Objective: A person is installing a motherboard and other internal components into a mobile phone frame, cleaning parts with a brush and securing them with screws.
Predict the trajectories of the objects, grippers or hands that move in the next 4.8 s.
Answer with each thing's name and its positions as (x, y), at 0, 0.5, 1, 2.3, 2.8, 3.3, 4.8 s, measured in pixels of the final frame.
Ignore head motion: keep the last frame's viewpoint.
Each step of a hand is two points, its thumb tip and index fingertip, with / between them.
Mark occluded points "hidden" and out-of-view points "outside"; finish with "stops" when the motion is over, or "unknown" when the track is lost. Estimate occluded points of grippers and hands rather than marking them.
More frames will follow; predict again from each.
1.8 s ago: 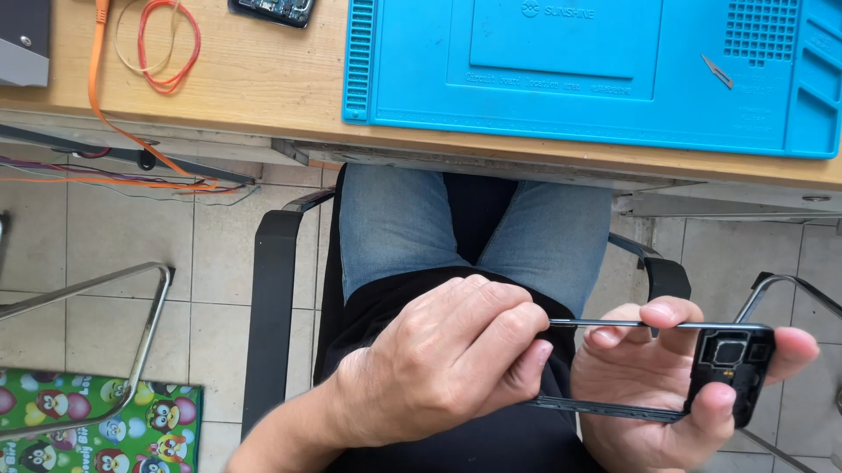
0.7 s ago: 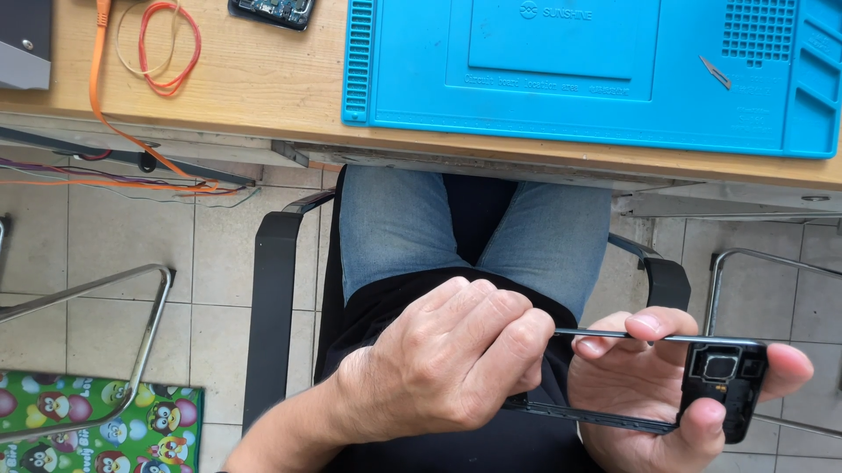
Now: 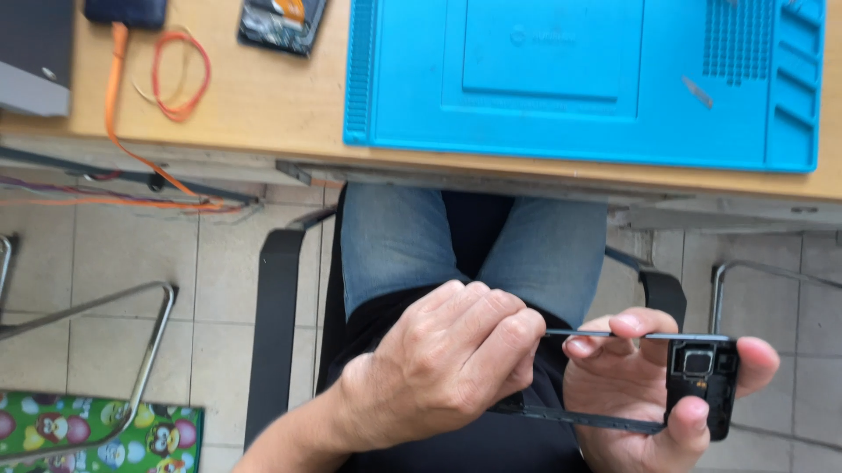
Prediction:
black plastic phone midframe: (592, 377) (577, 300) (577, 306) (532, 327) (538, 331) (544, 322) (513, 271)
left hand: (531, 336)/(524, 334) (537, 285)/(554, 267) (546, 294)/(559, 273) (507, 338)/(495, 331) (503, 347)/(496, 337) (503, 344)/(495, 334) (470, 252)/(486, 240)
right hand: (700, 403)/(758, 354) (665, 283)/(644, 276) (657, 282)/(639, 278) (540, 341)/(546, 325) (541, 337)/(589, 352) (562, 342)/(573, 349) (527, 257)/(530, 241)

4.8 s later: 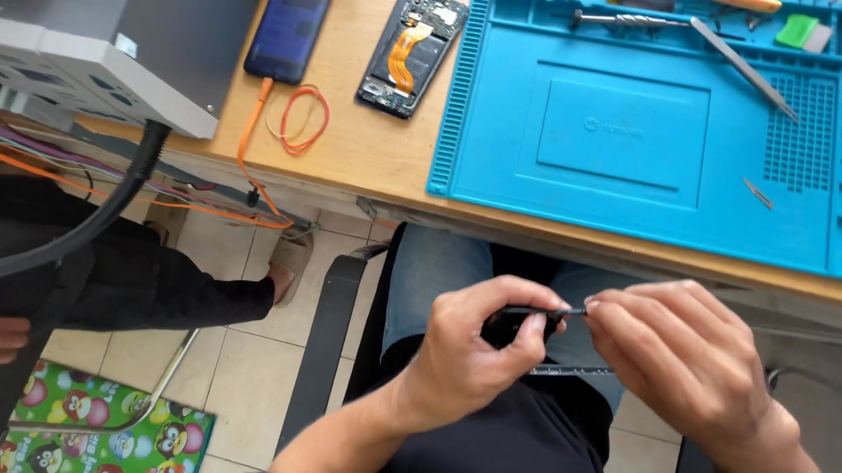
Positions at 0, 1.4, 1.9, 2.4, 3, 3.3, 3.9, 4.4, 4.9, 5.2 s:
black plastic phone midframe: (579, 339) (597, 122) (588, 126) (588, 129) (592, 124) (589, 129) (593, 127) (605, 117) (691, 64) (691, 56)
opened phone with orange flex cable: (412, 53) (412, 53) (412, 53) (412, 53) (412, 53) (412, 53) (420, 46) (446, 58) (590, 168) (578, 168)
left hand: (544, 315)/(560, 307) (557, 86)/(553, 84) (566, 87)/(561, 81) (567, 106)/(571, 84) (560, 94)/(568, 89) (540, 49)/(543, 26) (446, 74)/outside (452, 111)/outside (574, 206)/(633, 113) (644, 49)/outside
right hand: (591, 328)/(595, 314) (595, 91)/(597, 88) (598, 98)/(600, 91) (598, 104)/(601, 98) (595, 90)/(598, 91) (596, 105)/(600, 92) (597, 98)/(602, 91) (617, 88)/(622, 83) (723, 31)/(726, 34) (725, 24)/(726, 31)

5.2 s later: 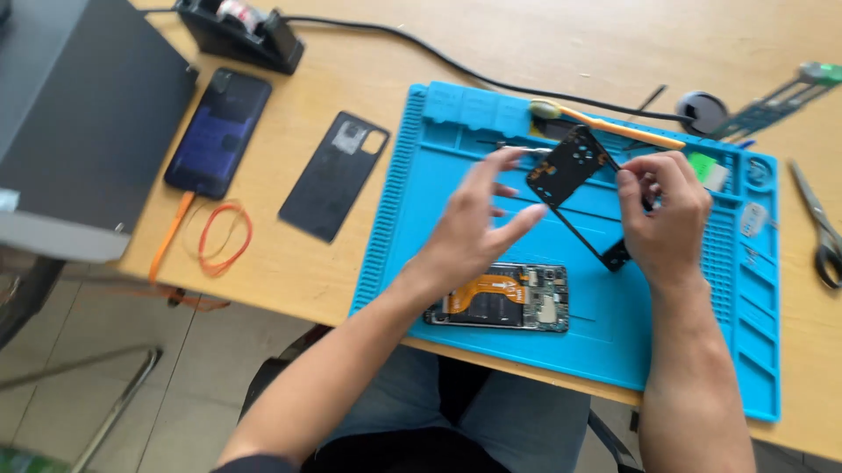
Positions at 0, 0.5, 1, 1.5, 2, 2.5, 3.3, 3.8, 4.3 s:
black plastic phone midframe: (595, 197) (578, 205) (411, 146) (329, 181) stops
opened phone with orange flex cable: (496, 297) (496, 297) (496, 297) (485, 297) (500, 251) (514, 272) (522, 250) (471, 102) (441, 114)
metal precision screwdriver: (529, 150) (529, 150) (529, 150) (529, 150) (529, 150) (529, 150) (529, 150) (529, 150) (554, 156)
flat metal tweezers: (634, 193) (634, 193) (634, 193) (634, 193) (634, 193) (634, 193) (634, 193) (683, 196) (680, 199)
left hand: (542, 208)/(528, 153) (533, 193)/(537, 163) (339, 68)/(334, 99) (341, 111)/(351, 87) (384, 281)/(376, 225) (505, 439)/(522, 368) (470, 277)/(504, 215) (464, 147)/(431, 86) (515, 151)/(524, 147)
right hand: (624, 168)/(625, 174) (610, 171)/(612, 175) (596, 174)/(610, 157) (493, 337)/(493, 262) (524, 274)/(545, 193) (694, 303)/(706, 283) (727, 275)/(739, 253) (701, 220)/(714, 204) (602, 119)/(616, 117)

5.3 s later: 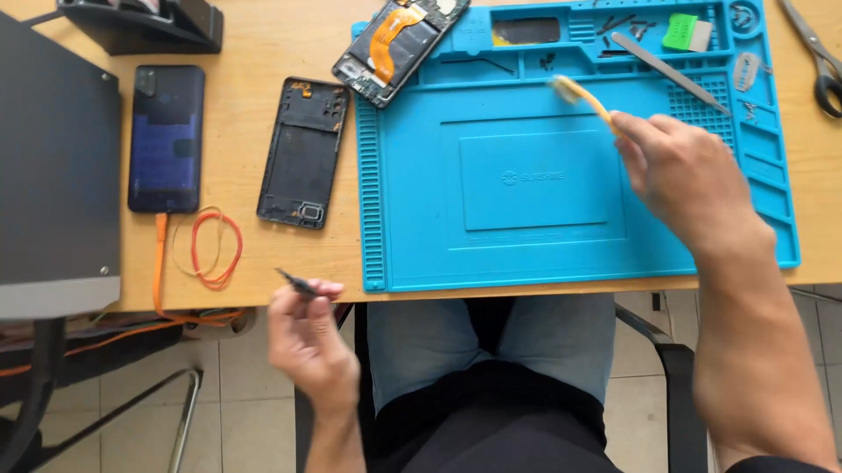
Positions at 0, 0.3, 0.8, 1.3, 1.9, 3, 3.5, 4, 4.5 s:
yellow toothbrush: (618, 129) (544, 138) (514, 209) (614, 193) (497, 254) (677, 215) (489, 340) (478, 371) (623, 11)
metal precision screwdriver: (301, 286) (336, 287) (339, 347) (330, 316) (327, 309) (327, 301) (329, 289) (327, 293) (402, 275)
left hand: (316, 298)/(317, 287) (348, 299)/(351, 289) (349, 345)/(357, 337) (347, 323)/(359, 317) (345, 320)/(359, 314) (347, 314)/(362, 307) (345, 306)/(360, 303) (344, 308)/(362, 305) (386, 296)/(382, 286)
right hand: (619, 144)/(613, 115) (553, 146)/(534, 137) (539, 213)/(500, 201) (622, 211)/(607, 177) (549, 269)/(486, 266) (711, 235)/(671, 207) (510, 356)/(481, 335) (491, 378)/(474, 370) outside

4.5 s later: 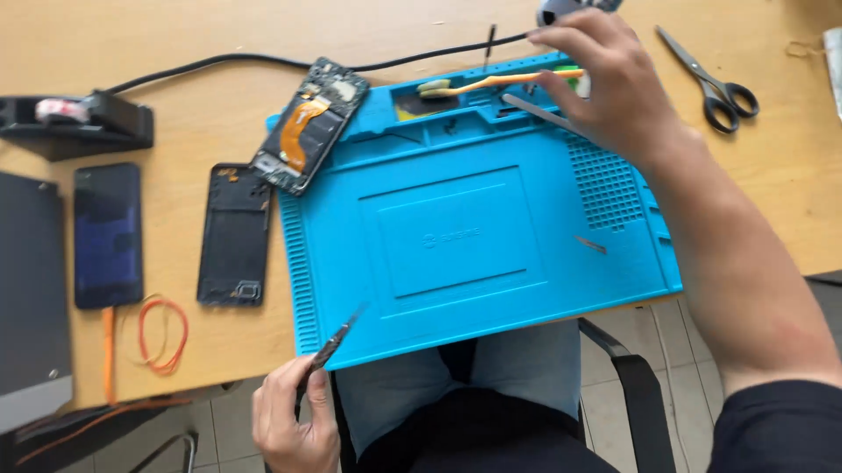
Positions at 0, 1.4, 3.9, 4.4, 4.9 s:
opened phone with orange flex cable: (311, 126) (311, 126) (311, 126) (311, 126) (331, 112)
metal precision screwdriver: (329, 348) (364, 306) (363, 277) (492, 170) hidden
left hand: (316, 369)/(314, 359) (342, 323)/(340, 313) (351, 291)/(344, 295) (349, 177)/(341, 139) (357, 154)/(307, 79)
right hand: (538, 71)/(533, 37) (603, 267)/(608, 266) unknown

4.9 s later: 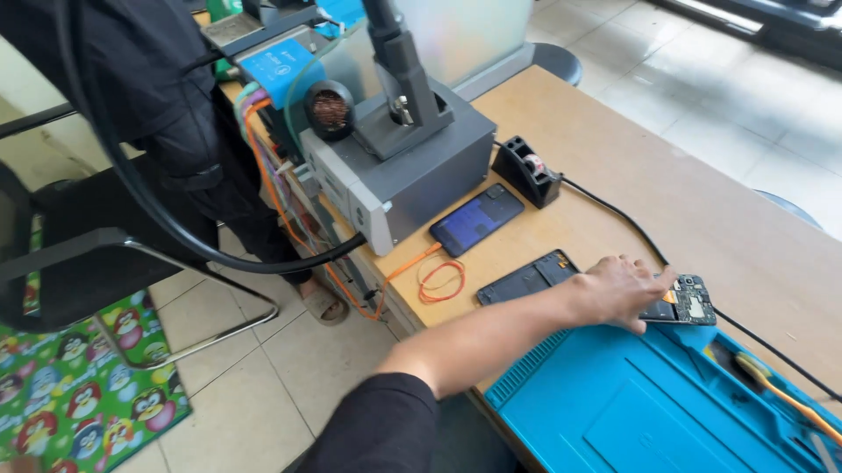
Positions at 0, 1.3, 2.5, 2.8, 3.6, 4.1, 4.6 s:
black plastic phone midframe: (526, 281) (526, 281) (541, 290) (542, 287) (545, 287) (546, 289) (556, 288)
opened phone with orange flex cable: (658, 298) (654, 427) (647, 424) stops
metal precision screwdriver: hidden outside outside (746, 450) outside (792, 472) (776, 466)
left hand: (643, 333)/(668, 271) (634, 456)/(719, 426) (558, 311)/(551, 314) (557, 309)/(550, 312) (556, 309)/(551, 311) (557, 308)/(552, 312) (568, 316)/(565, 307)
right hand: (836, 434)/(837, 418) outside outside (724, 452)/(821, 465) (797, 465)/outside (765, 466)/outside (746, 465)/outside

